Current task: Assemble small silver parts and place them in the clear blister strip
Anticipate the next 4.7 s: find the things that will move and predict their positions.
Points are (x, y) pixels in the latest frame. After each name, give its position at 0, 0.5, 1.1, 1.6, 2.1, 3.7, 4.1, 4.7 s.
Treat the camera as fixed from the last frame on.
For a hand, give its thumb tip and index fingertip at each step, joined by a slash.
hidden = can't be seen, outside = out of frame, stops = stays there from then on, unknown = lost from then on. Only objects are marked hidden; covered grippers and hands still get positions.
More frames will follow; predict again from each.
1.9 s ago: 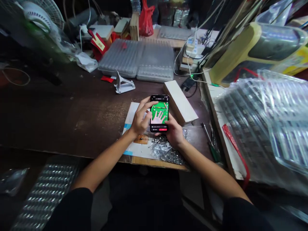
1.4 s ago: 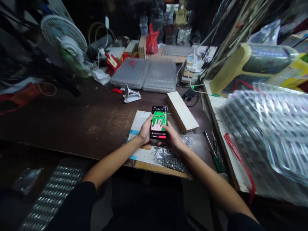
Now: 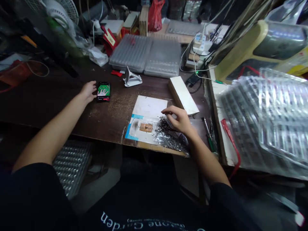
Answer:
empty clear blister tray: (285, 116) (285, 116) outside (137, 137) (106, 122) (109, 125) hidden hidden
left hand: (97, 82)/(98, 85) (121, 117)/(124, 113) (125, 119)/(127, 116) (52, 137)/(101, 118) (79, 134)/(83, 131) unknown
right hand: (167, 115)/(160, 115) (233, 166)/(227, 162) (301, 165)/(288, 152) (195, 151)/(187, 152) (137, 113)/(131, 114) outside (303, 176)/outside outside

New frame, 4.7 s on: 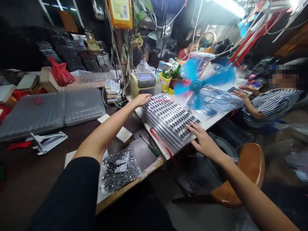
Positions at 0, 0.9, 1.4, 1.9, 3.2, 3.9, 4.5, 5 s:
left hand: (150, 98)/(152, 96) (158, 97)/(151, 89) unknown

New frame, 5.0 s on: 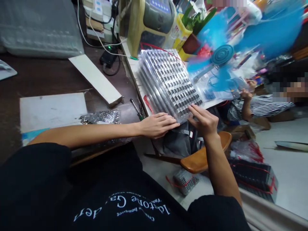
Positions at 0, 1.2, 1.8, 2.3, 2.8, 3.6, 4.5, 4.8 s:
blister tray filled with silver parts: (171, 82) (173, 83) (175, 82) (175, 83) (175, 83) (174, 83) (176, 79) (181, 76)
left hand: (166, 131)/(178, 127) (168, 127)/(178, 118) (187, 100)/(186, 107) (188, 102)/(184, 103) (187, 104)/(185, 104) (186, 97)/(188, 101) (177, 63)/(178, 68) (179, 72)/(175, 64)
right hand: (189, 113)/(187, 106) (193, 110)/(190, 103) (194, 109)/(192, 102) (194, 109)/(196, 99) (194, 109)/(194, 101) (192, 109)/(194, 100) (194, 104)/(195, 93) (195, 105)/(198, 95)

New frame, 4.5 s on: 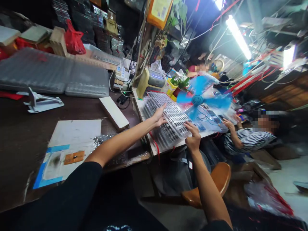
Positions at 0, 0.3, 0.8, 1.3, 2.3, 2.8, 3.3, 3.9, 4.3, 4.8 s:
blister tray filled with silver parts: (169, 114) (172, 112) (179, 114) (178, 120) outside (40, 219) (52, 210) (31, 225) (23, 224) (56, 129)
left hand: (169, 105)/(170, 108) (170, 110)/(168, 105) (176, 111)/(173, 107) unknown
right hand: (184, 131)/(183, 124) (184, 132)/(185, 125) (190, 136)/(191, 129) (163, 148)/(165, 138) (82, 220)/(70, 221) (91, 217)/(78, 202) (91, 209)/(80, 199) (96, 208)/(83, 196) (88, 200)/(77, 192) (103, 122)/(103, 131)

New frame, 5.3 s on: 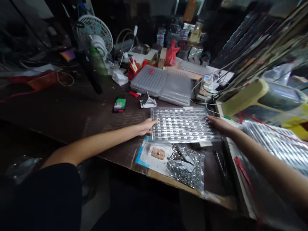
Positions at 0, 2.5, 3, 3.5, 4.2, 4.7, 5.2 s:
black smartphone: (119, 105) (119, 102) (113, 101) (143, 101) (178, 127) (174, 132) (174, 132)
left hand: (159, 120)/(157, 122) (124, 107)/(114, 98) (124, 108)/(111, 99) (148, 112)/(138, 95) (175, 124)/(173, 121) (172, 127)/(169, 125) (173, 129)/(169, 125)

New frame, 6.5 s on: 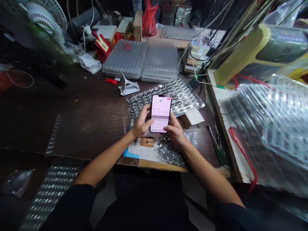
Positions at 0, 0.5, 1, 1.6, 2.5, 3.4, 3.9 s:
left hand: (155, 120)/(154, 106) (155, 122)/(155, 105) (155, 121)/(155, 105) (157, 125)/(155, 105) (159, 122)/(155, 105) (157, 127)/(155, 104) (156, 127)/(156, 104)

